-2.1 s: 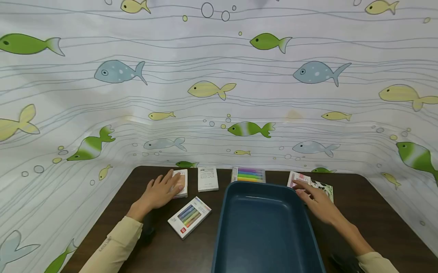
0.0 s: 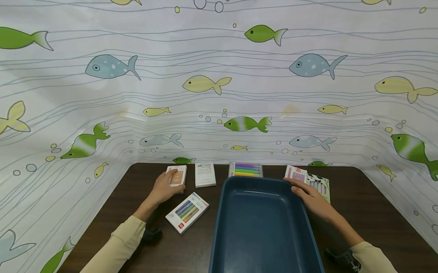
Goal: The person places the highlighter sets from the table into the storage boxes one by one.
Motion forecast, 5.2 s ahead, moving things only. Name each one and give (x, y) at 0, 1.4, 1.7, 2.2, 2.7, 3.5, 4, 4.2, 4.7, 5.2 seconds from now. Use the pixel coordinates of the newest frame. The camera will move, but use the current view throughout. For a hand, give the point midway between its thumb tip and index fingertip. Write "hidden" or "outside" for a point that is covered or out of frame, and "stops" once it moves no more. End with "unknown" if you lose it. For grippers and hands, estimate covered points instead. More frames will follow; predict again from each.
white highlighter box with brown panel: (177, 177) (178, 178) (179, 178) (182, 174) (190, 174) (211, 187) (225, 201) (230, 208) (242, 225) (249, 237)
left hand: (175, 179) (175, 182) (175, 181) (179, 179) (188, 180) (208, 194) (222, 211) (227, 218) (239, 238) (245, 242)

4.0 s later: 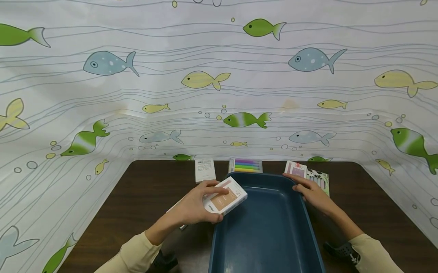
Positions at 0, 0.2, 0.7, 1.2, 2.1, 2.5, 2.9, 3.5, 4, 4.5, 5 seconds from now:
white highlighter box with brown panel: (225, 197) (230, 204) (242, 221) (249, 232) (247, 236) stops
white box of multicolor highlighters: (175, 208) (175, 208) (175, 208) (175, 208) (175, 208) (175, 208) (175, 208) (175, 208) (175, 208) (200, 207) (200, 206)
left hand: (222, 206) (227, 214) (239, 233) (245, 237) (242, 226) (242, 224) (238, 221) (205, 205) (187, 207) (186, 209) (187, 211)

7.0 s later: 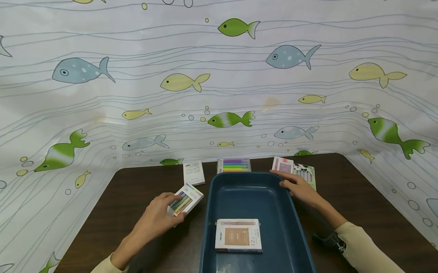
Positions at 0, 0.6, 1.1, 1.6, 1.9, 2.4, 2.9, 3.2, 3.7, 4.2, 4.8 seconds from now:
white box of multicolor highlighters: (182, 202) (185, 199) (186, 199) (197, 199) (204, 196) (214, 197) (230, 200) (237, 201) stops
left hand: (179, 208) (181, 204) (183, 204) (192, 205) (199, 203) (210, 203) (225, 207) (232, 208) (238, 203) (235, 203) (230, 202)

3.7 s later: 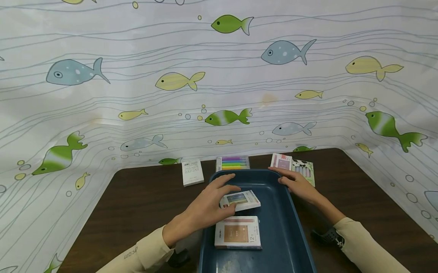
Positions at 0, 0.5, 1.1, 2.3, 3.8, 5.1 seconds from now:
left hand: (236, 201) (233, 201) (228, 200) (205, 187) (199, 174) (199, 173)

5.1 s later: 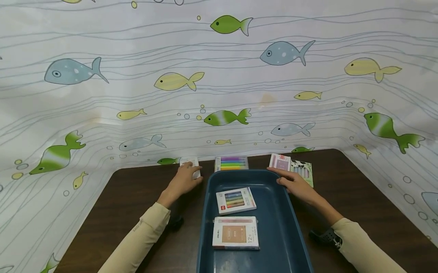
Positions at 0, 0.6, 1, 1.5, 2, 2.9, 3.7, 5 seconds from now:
white box of multicolor highlighters: (192, 170) (192, 169) (191, 167) (191, 164) (191, 161) (203, 157) (225, 175) (238, 201)
left hand: (198, 173) (197, 175) (197, 171) (191, 159) (184, 152) (192, 148) (215, 162) (224, 172)

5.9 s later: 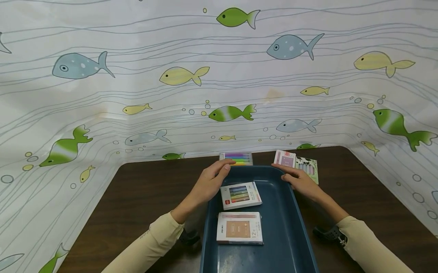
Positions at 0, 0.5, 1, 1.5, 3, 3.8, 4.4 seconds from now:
left hand: (229, 165) (228, 160) (224, 153) (222, 155) (223, 161) (220, 160) (220, 158)

